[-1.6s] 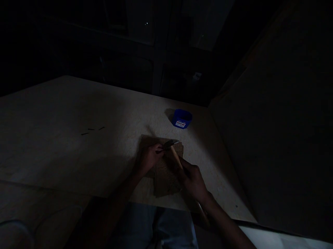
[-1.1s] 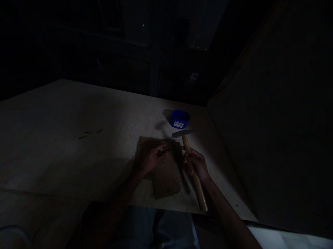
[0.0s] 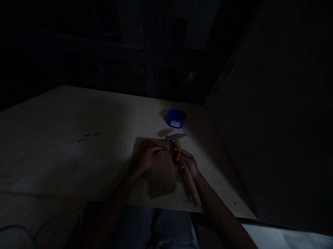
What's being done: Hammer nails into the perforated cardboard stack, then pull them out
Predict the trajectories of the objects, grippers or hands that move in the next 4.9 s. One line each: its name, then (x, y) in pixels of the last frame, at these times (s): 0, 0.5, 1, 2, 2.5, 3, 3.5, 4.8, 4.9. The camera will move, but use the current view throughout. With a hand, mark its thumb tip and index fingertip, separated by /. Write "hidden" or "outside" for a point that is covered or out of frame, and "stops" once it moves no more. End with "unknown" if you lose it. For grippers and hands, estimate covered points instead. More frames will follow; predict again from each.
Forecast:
wooden-handled hammer: (185, 165) (185, 166) (188, 168) (184, 169) (181, 171) (181, 170) (182, 170) (179, 171) (175, 172)
small dark nail: (81, 140) (81, 140) (77, 142) (156, 149) (160, 150) (160, 150) (160, 150) (156, 151) (156, 151)
left hand: (162, 152)/(164, 151) (138, 150)/(139, 145) (79, 144)/(80, 141) (153, 148)/(155, 147) (157, 152)/(161, 150) (157, 152)/(160, 150) (156, 152)/(161, 150) (156, 154)/(158, 148) (156, 154)/(157, 148)
right hand: (178, 154)/(175, 149) (179, 155)/(175, 150) (181, 155)/(178, 149) (177, 157)/(174, 153) (173, 159)/(172, 158) (173, 159)/(172, 158) (173, 159)/(172, 156) (169, 166)/(165, 162) (168, 167)/(163, 163)

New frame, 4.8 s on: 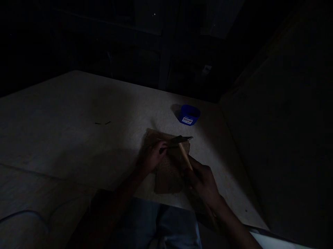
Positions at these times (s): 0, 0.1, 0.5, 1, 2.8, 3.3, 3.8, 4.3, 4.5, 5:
wooden-handled hammer: (192, 172) (188, 171) (185, 170) (186, 170) (201, 164) (200, 164) (197, 164) stops
small dark nail: (108, 122) (108, 122) (108, 122) (108, 122) (107, 123) (129, 122) (164, 144) (167, 146) stops
left hand: (166, 150)/(168, 144) (166, 150)/(167, 143) (166, 149)/(167, 145) (165, 150)/(167, 144) (109, 124)/(110, 126) (130, 127)/(131, 123) (164, 145)/(165, 143) (165, 147)/(168, 146) stops
right hand: (183, 165)/(176, 159) (181, 166)/(175, 160) (179, 166)/(172, 161) (179, 165)/(172, 160) (200, 151)/(199, 143) (199, 150)/(195, 144) (193, 151)/(190, 146) (188, 152)/(184, 147) stops

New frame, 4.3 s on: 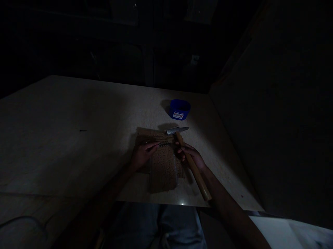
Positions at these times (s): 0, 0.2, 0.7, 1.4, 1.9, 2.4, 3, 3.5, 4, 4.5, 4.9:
wooden-handled hammer: (189, 159) (190, 159) (190, 159) (190, 160) (190, 160) (190, 160) (183, 167) (175, 168) (174, 167) (172, 166) (181, 163)
right hand: (181, 148)/(176, 144) (181, 148)/(177, 144) (181, 148)/(177, 143) (181, 148)/(177, 143) (181, 149)/(177, 144) (181, 149)/(177, 144) (173, 164)/(169, 163) (167, 166)/(162, 160) (167, 166)/(161, 159) (166, 165)/(160, 160) (173, 152)/(171, 148)

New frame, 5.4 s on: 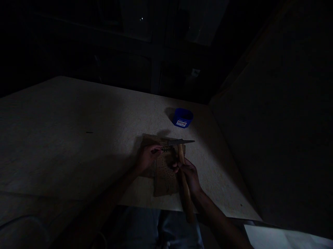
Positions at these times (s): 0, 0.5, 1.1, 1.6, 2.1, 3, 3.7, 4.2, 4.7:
wooden-handled hammer: (184, 175) (192, 174) (194, 172) (194, 172) (193, 173) (190, 173) (190, 173) (190, 173) (187, 172)
small dark nail: (89, 132) (89, 132) (89, 132) (85, 134) (110, 139) (162, 149) (161, 149) stops
left hand: (161, 150)/(163, 147) (160, 153)/(161, 145) (109, 138)/(106, 131) (86, 135)/(86, 134) unknown
right hand: (178, 163)/(176, 158) (187, 159)/(184, 152) (193, 160)/(191, 151) (193, 160)/(192, 151) (192, 159)/(191, 151) (184, 160)/(182, 153) (185, 159)/(183, 153) (184, 160)/(182, 153) (179, 169)/(175, 171)

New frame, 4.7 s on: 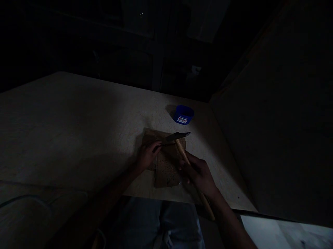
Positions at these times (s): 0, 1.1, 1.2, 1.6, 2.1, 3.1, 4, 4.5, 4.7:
wooden-handled hammer: (188, 165) (180, 165) (179, 164) (178, 165) (196, 177) (204, 178) (192, 176) stops
left hand: (160, 147)/(162, 143) (159, 147)/(161, 143) (159, 147)/(161, 143) (159, 147)/(161, 145) (160, 146)/(162, 143) (162, 148)/(161, 139) (169, 142)/(165, 143) stops
right hand: (181, 162)/(177, 164) (172, 161)/(166, 155) (172, 161)/(166, 155) (172, 162)/(165, 159) (192, 164)/(189, 168) (201, 162)/(197, 166) (186, 168)/(182, 162) stops

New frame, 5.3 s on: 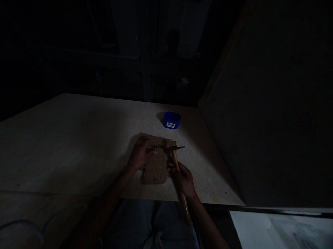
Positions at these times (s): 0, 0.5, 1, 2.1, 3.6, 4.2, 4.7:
wooden-handled hammer: (179, 177) (192, 183) (210, 190) (185, 162) stops
perforated cardboard stack: (156, 159) (164, 160) (195, 155) (200, 156) stops
left hand: (155, 151)/(152, 141) (161, 159)/(154, 146) (190, 158)/(186, 145) (163, 153)/(167, 151) (162, 156)/(166, 155) (163, 156)/(166, 153) (180, 157)/(177, 154)
right hand: (173, 168)/(170, 163) (189, 172)/(185, 167) (207, 185)/(208, 169) (184, 156)/(183, 150) (146, 228)/(148, 227) (183, 184)/(183, 180) (186, 172)/(185, 164)

